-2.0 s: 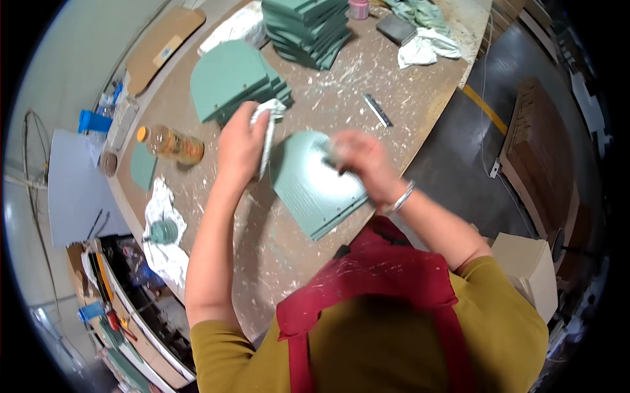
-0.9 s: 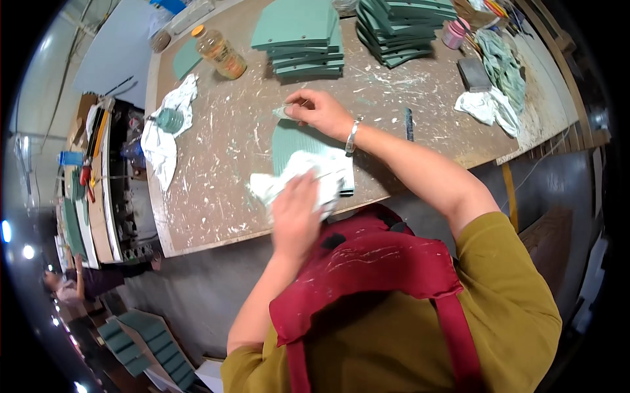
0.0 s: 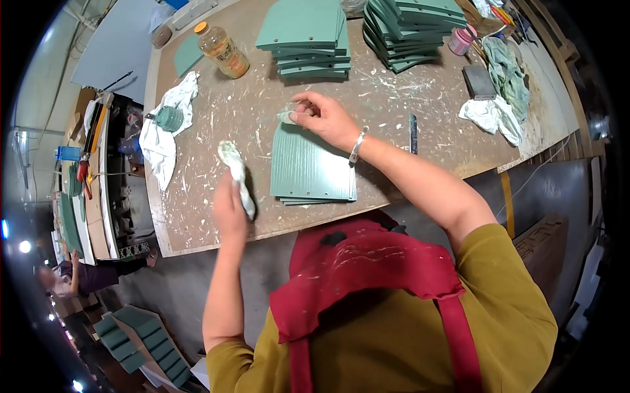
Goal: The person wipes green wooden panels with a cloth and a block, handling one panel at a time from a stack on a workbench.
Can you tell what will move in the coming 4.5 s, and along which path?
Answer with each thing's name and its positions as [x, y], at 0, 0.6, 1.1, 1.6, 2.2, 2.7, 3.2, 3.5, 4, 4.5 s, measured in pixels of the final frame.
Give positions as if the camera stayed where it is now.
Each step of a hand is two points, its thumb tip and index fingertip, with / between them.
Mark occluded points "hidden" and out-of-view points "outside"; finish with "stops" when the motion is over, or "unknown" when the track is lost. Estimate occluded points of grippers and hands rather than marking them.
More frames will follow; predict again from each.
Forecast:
green arched wooden panel: [311, 164] [281, 146] [319, 146] [334, 146] [343, 147] [338, 149] [334, 153] [334, 149] [330, 147] [329, 147]
small green-stained scraper block: [287, 115] [384, 118] [365, 100] [277, 163] [284, 143] [288, 135] [309, 105] [353, 103] [386, 137] [362, 172]
left hand: [239, 187]/[232, 174] [245, 148]/[242, 156] [358, 178]/[348, 154] [365, 177]/[352, 139] [369, 177]/[359, 144] [367, 167]/[362, 132] [366, 173]/[366, 145] [366, 171]/[364, 140] [342, 152]/[346, 123] [335, 149]/[344, 122]
right hand: [293, 118]/[292, 104] [392, 114]/[384, 110] [375, 99]/[368, 90] [285, 164]/[276, 156] [294, 150]/[289, 144] [296, 140]/[298, 134] [311, 105]/[315, 97] [353, 102]/[359, 100] [390, 141]/[394, 136] [365, 183]/[365, 167]

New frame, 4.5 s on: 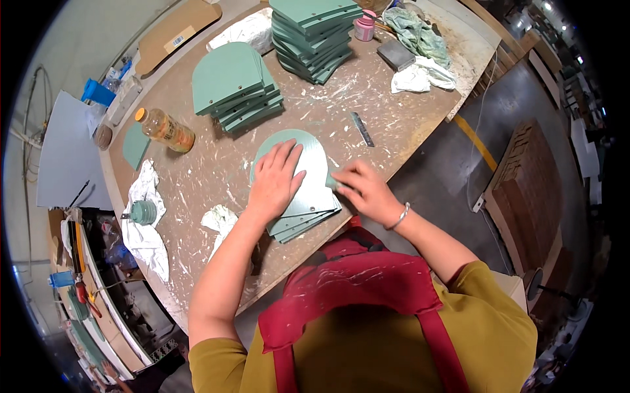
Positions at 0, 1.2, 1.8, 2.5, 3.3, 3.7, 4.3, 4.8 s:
small green-stained scraper block: [334, 182] [297, 224] [315, 213] [310, 139] [309, 139] [254, 173] [245, 170] [254, 151]
left hand: [301, 174]/[298, 148] [310, 174]/[310, 148] [308, 177]/[309, 150] unknown
right hand: [341, 190]/[334, 176] [301, 239]/[295, 224] [323, 225]/[321, 211] [314, 144]/[315, 133] [312, 143]/[312, 132] [261, 173]/[252, 167] [251, 174]/[250, 169] [259, 150]/[261, 145]

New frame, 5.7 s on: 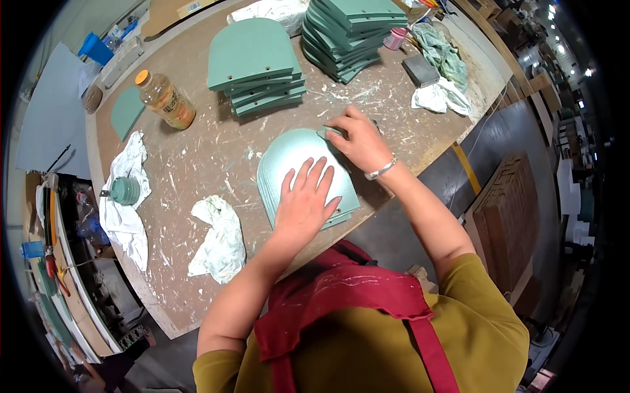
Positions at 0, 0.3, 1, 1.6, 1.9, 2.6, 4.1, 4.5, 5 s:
green arched wooden panel: [310, 182] [309, 181] [310, 184] [310, 184] [310, 184] [307, 181] [297, 180] [305, 185] [305, 185]
stained white wiping cloth: [218, 241] [218, 241] [218, 241] [306, 148] [264, 148] [210, 188] stops
small green-stained scraper block: [326, 134] [295, 132] [309, 121] [305, 226] [301, 224] [350, 172] [355, 166] [369, 148] [221, 179]
right hand: [331, 136]/[333, 128] [298, 132]/[300, 126] [316, 127]/[310, 115] [299, 237]/[289, 226] [296, 232]/[286, 220] [359, 175]/[350, 163] [360, 171]/[356, 155] [383, 146]/[368, 139] [231, 164]/[218, 176]

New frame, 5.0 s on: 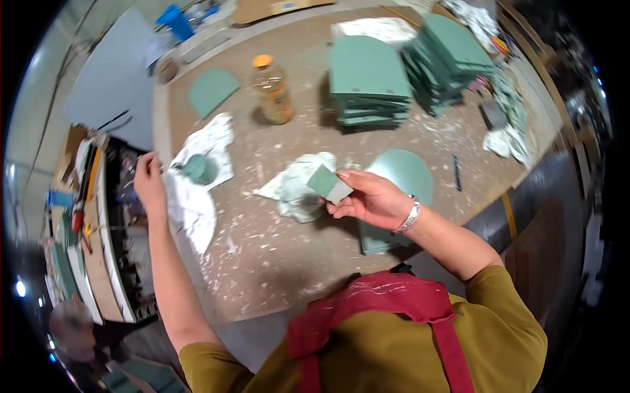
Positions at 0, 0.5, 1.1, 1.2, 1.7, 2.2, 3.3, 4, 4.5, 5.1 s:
small green-stained scraper block: [329, 184] [221, 165] [199, 157] [197, 156] [206, 151] [212, 156] [239, 168] [427, 144] [398, 139] [414, 149]
left hand: [153, 158]/[154, 155] [187, 166]/[181, 169] [172, 148]/[173, 152] [172, 148]/[173, 153] [170, 159]/[171, 163] [175, 170]/[174, 169] [187, 165]/[181, 153] [377, 201]/[372, 180] [391, 231]/[395, 200] [389, 231]/[394, 200]
right hand: [344, 172]/[325, 180] [228, 172]/[218, 154] [211, 155]/[193, 156] [206, 156]/[193, 159] [215, 154]/[198, 144] [209, 151]/[211, 157] [245, 156]/[238, 166] [433, 150]/[425, 133] [404, 142]/[392, 132] [419, 153]/[411, 142]

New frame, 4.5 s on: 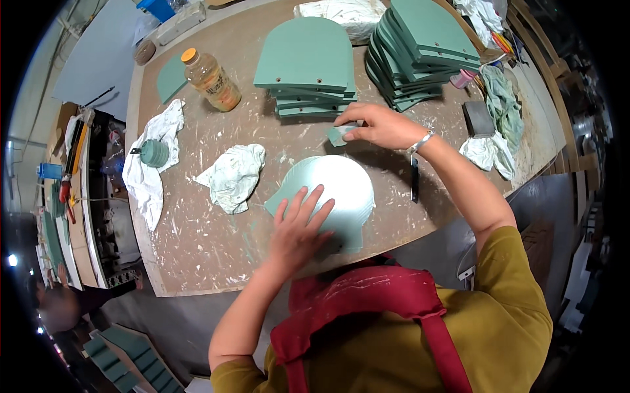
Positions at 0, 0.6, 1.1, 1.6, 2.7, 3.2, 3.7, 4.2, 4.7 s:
small green-stained scraper block: [342, 135] [359, 148] [344, 145] [354, 151] [374, 170] [382, 201] [358, 149] [366, 159] [384, 171]
left hand: [324, 234]/[329, 202] [322, 234]/[328, 203] [323, 231]/[330, 201] [323, 229]/[329, 199] [327, 208]/[331, 181] [329, 206]/[331, 180] [332, 207]/[333, 180] [334, 206]/[334, 180] [331, 205]/[329, 177]
right hand: [348, 138]/[338, 125] [363, 153]/[359, 139] [347, 147]/[348, 133] [358, 156]/[362, 143] [380, 179]/[379, 159] [385, 214]/[390, 195] [360, 153]/[364, 142] [368, 161]/[374, 153] [386, 172]/[393, 163]

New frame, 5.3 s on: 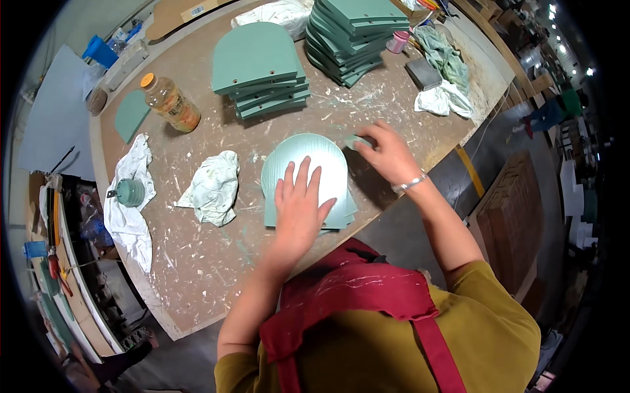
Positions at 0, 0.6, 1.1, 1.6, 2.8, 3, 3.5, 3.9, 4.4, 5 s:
green arched wooden panel: [305, 183] [311, 185] [311, 185] [311, 185] [311, 185] [306, 185] [268, 148] [251, 5] [255, 47] [249, 54]
stained white wiping cloth: [212, 188] [244, 158] [301, 143] [319, 142] [215, 182] stops
small green-stained scraper block: [356, 143] [299, 209] [298, 222] [293, 221] [361, 171] [370, 166] [393, 165] [389, 172] [354, 171] [315, 137]
left hand: [329, 199]/[320, 169] [248, 142]/[244, 132] [311, 132]/[302, 129] [341, 151]/[330, 139] [264, 191]/[250, 165] [353, 237]/[348, 201] [209, 127]/[221, 120] [232, 18]/[231, 3] [273, 85]/[279, 54] [353, 217]/[343, 180]
right hand: [358, 145]/[361, 135] [303, 216]/[295, 203] [294, 232]/[290, 220] [291, 232]/[287, 219] [362, 178]/[349, 167] [383, 166]/[370, 155] [406, 165]/[394, 153] [397, 176]/[390, 163] [362, 171]/[354, 160] [322, 135]/[313, 129]

